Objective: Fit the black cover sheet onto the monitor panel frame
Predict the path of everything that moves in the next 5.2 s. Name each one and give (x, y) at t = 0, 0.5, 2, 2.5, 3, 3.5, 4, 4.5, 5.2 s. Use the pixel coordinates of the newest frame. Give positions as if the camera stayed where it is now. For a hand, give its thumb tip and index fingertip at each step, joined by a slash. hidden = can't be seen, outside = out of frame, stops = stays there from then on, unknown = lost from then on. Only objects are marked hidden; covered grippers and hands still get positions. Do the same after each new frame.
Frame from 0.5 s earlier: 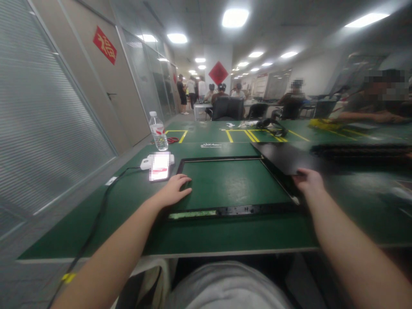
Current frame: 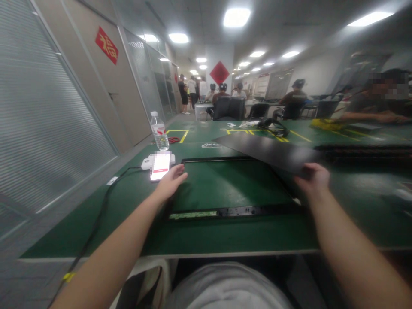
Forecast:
black cover sheet: (274, 153) (243, 164) (221, 172) (219, 171) (224, 174) stops
left hand: (186, 173)/(185, 166) (175, 166)/(183, 164) (175, 170)/(178, 165) (171, 168)/(173, 162) (179, 173)/(181, 168) (180, 175)/(183, 170) (181, 175)/(183, 170) stops
right hand: (303, 165)/(308, 161) (296, 166)/(296, 161) (284, 168)/(277, 165) (281, 168)/(274, 166) (284, 168)/(279, 168) (283, 169)/(280, 169) stops

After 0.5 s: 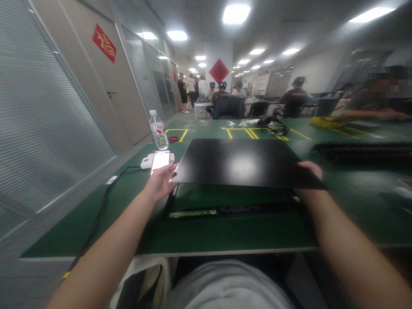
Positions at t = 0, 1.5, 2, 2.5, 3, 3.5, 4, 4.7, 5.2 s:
black cover sheet: (243, 162) (221, 170) (219, 169) (224, 173) (225, 174) stops
left hand: (175, 165)/(183, 163) (175, 168)/(177, 163) (171, 167)/(173, 161) (179, 172)/(181, 166) (180, 174)/(182, 168) (181, 174)/(182, 169) (182, 174)/(183, 170) stops
right hand: (296, 164)/(297, 159) (284, 166)/(278, 163) (282, 166)/(275, 164) (284, 167)/(280, 166) (283, 168)/(280, 168) (283, 168)/(281, 169) stops

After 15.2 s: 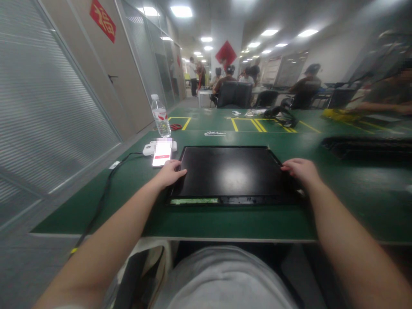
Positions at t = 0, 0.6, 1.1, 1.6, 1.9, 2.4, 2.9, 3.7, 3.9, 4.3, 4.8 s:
right hand: (284, 165)/(283, 166) (284, 165)/(283, 166) (285, 165)/(283, 166) (285, 165)/(283, 166) (285, 165)/(283, 166) (285, 166)/(283, 166) (285, 165)/(283, 166) (283, 167)/(282, 168) (283, 167)/(282, 167) (280, 166)/(277, 163) (276, 170)/(271, 167)

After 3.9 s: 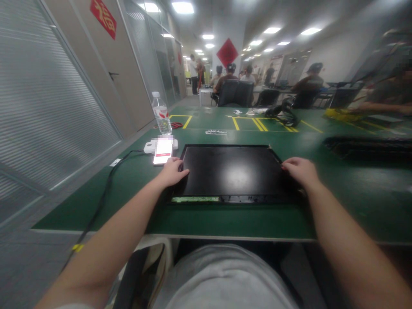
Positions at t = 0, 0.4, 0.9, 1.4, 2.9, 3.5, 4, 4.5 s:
left hand: (188, 171)/(185, 166) (188, 171)/(186, 163) (188, 171)/(185, 163) (187, 170)/(185, 163) (184, 164)/(182, 155) (187, 159)/(184, 153) (190, 156)/(179, 151) (189, 156)/(189, 152)
right hand: (284, 166)/(283, 167) (281, 166)/(278, 163) (277, 170)/(272, 166) (280, 167)/(276, 164) (285, 167)/(281, 167) stops

